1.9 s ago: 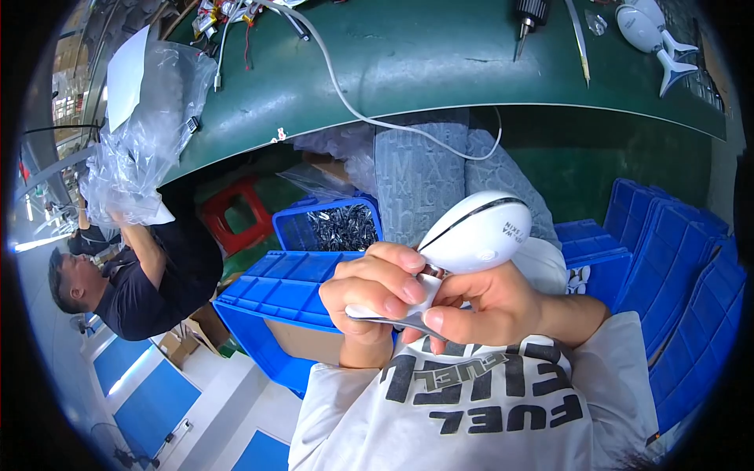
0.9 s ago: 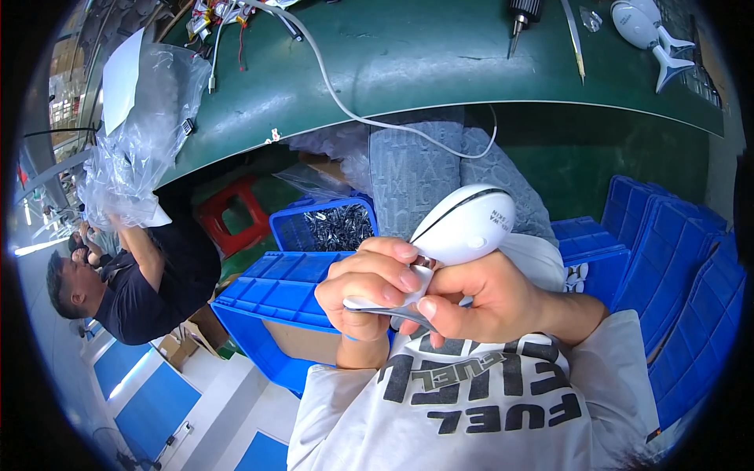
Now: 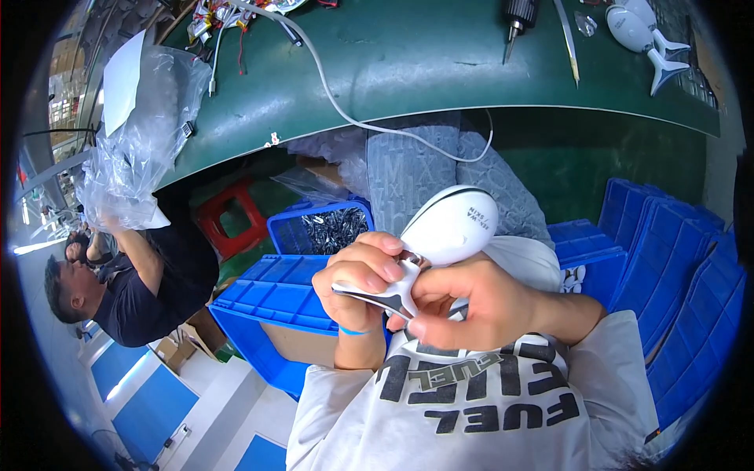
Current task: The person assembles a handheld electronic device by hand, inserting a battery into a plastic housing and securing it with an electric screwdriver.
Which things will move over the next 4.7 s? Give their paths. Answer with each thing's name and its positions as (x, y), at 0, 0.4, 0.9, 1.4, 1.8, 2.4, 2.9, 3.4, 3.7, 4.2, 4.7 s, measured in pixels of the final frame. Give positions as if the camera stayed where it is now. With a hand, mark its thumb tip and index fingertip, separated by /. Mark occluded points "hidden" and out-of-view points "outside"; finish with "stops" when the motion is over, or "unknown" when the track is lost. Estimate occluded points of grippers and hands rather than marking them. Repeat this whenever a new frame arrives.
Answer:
white neck massager with chrome head: (434, 243) (390, 253) (398, 257) (379, 223) (389, 229) (377, 236) (380, 241) (417, 290) (414, 262) (407, 276) (412, 279)
left hand: (333, 299)/(379, 284) (402, 278)/(394, 224) (432, 293)/(393, 227) (403, 257)/(407, 193) (417, 260)/(408, 185) (405, 265)/(400, 196) (410, 270)/(401, 200) (450, 288)/(432, 251) (441, 289)/(432, 228) (402, 306)/(454, 224) (447, 293)/(434, 231)
right hand: (417, 331)/(414, 322) (430, 271)/(438, 261) (474, 248)/(435, 190) (474, 205)/(464, 181) (423, 280)/(417, 197) (412, 285)/(399, 204) (414, 288)/(401, 209) (407, 255)/(406, 240) (406, 229)/(403, 190) (429, 286)/(389, 198) (411, 252)/(392, 188)

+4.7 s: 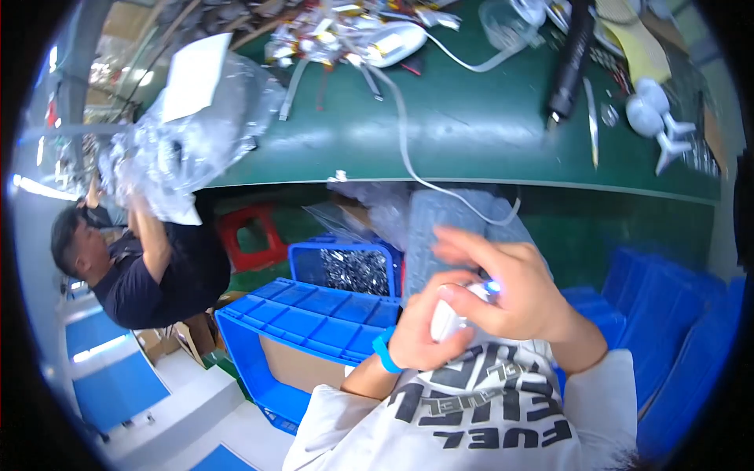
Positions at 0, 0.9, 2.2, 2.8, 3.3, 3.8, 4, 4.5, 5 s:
white neck massager with chrome head: (455, 311) (387, 269) (273, 131) (278, 122) stops
white neck massager with chrome head: (649, 122) (649, 122) (649, 122) (649, 122) (649, 122) (614, 185) (548, 225) (472, 227) (456, 232)
left hand: (469, 331)/(468, 278) (361, 338)/(405, 213) (270, 140)/(254, 130) (278, 176)/(258, 160) (447, 214)/(444, 194) (525, 241)/(517, 179) (534, 255)/(528, 194) (473, 253)/(466, 210) (456, 255)/(455, 218)
right hand: (453, 291)/(445, 239) (439, 342)/(431, 284) unknown

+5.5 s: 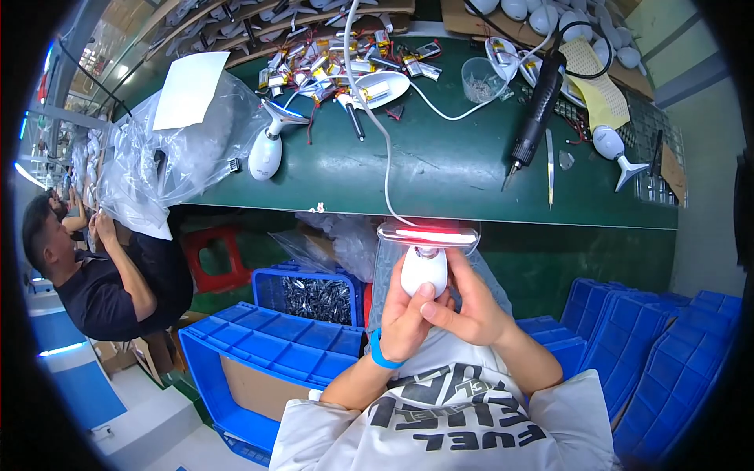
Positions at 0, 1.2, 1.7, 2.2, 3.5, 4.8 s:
white neck massager with chrome head: (267, 148) (267, 148) (267, 148) (267, 148) (219, 452) (267, 143)
white neck massager with chrome head: (425, 265) (258, 385) (248, 387) (237, 389) (401, 319) (416, 308)
left hand: (428, 286)/(419, 248) (277, 386)/(275, 354) unknown
right hand: (427, 308)/(431, 241) (431, 348)/(434, 325) (390, 349)/(388, 339) (395, 354)/(378, 323) (392, 325)/(388, 306) (405, 309)/(403, 297)

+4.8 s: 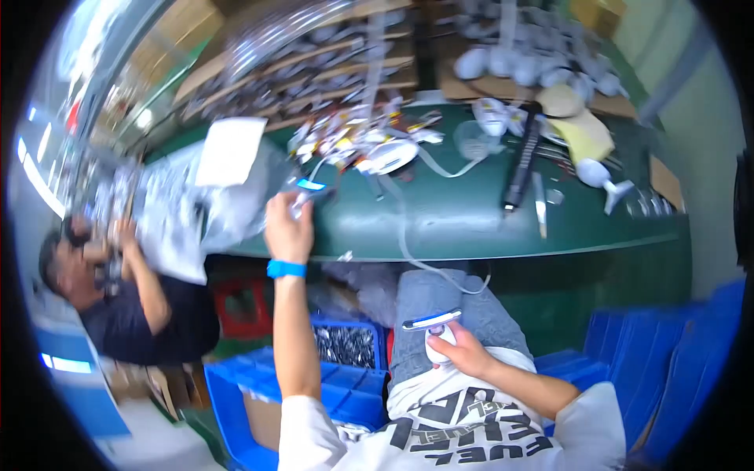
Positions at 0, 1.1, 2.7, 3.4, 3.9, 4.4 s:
white neck massager with chrome head: (299, 203) hidden hidden (315, 224) stops
white neck massager with red logo: hidden hidden hidden outside (581, 452) (566, 439)
right hand: (428, 340)/(426, 332) (533, 378)/(555, 358) (526, 442)/(538, 436) outside (556, 417)/(575, 400) outside

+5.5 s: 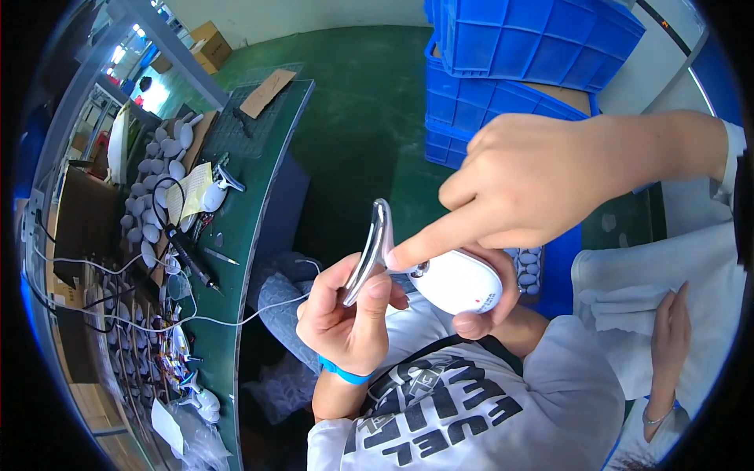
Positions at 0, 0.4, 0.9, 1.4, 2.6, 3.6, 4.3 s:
white neck massager with red logo: (442, 277) (468, 308) (477, 321) (456, 310) (424, 333) (407, 351) (413, 389)
left hand: (382, 278)/(372, 259) (409, 297)/(386, 274) (386, 317)/(387, 273) (383, 301)/(363, 261) (344, 327)/(370, 274) (332, 345)/(334, 311) (316, 393)/(312, 368)
right hand: (467, 252)/(397, 265) (479, 259)/(406, 285) (463, 405)/(500, 294) (442, 350)/(443, 357) (387, 344)/(383, 373) (371, 344)/(358, 308) (356, 375)/(342, 349)

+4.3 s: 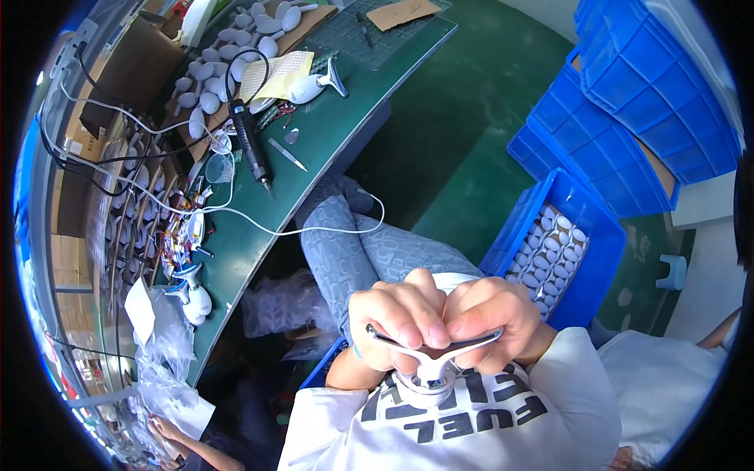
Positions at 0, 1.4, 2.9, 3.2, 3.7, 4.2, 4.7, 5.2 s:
white neck massager with red logo: (429, 372) (410, 373) (381, 326) (370, 329) (362, 325) (376, 316) (372, 310) (376, 306)
left hand: (399, 373)/(406, 342) (381, 368)/(384, 335) (316, 300)/(428, 326) (305, 308)/(411, 335) (303, 300)/(396, 332) (354, 294)/(388, 352) (323, 298)/(403, 323) (357, 284)/(404, 310)

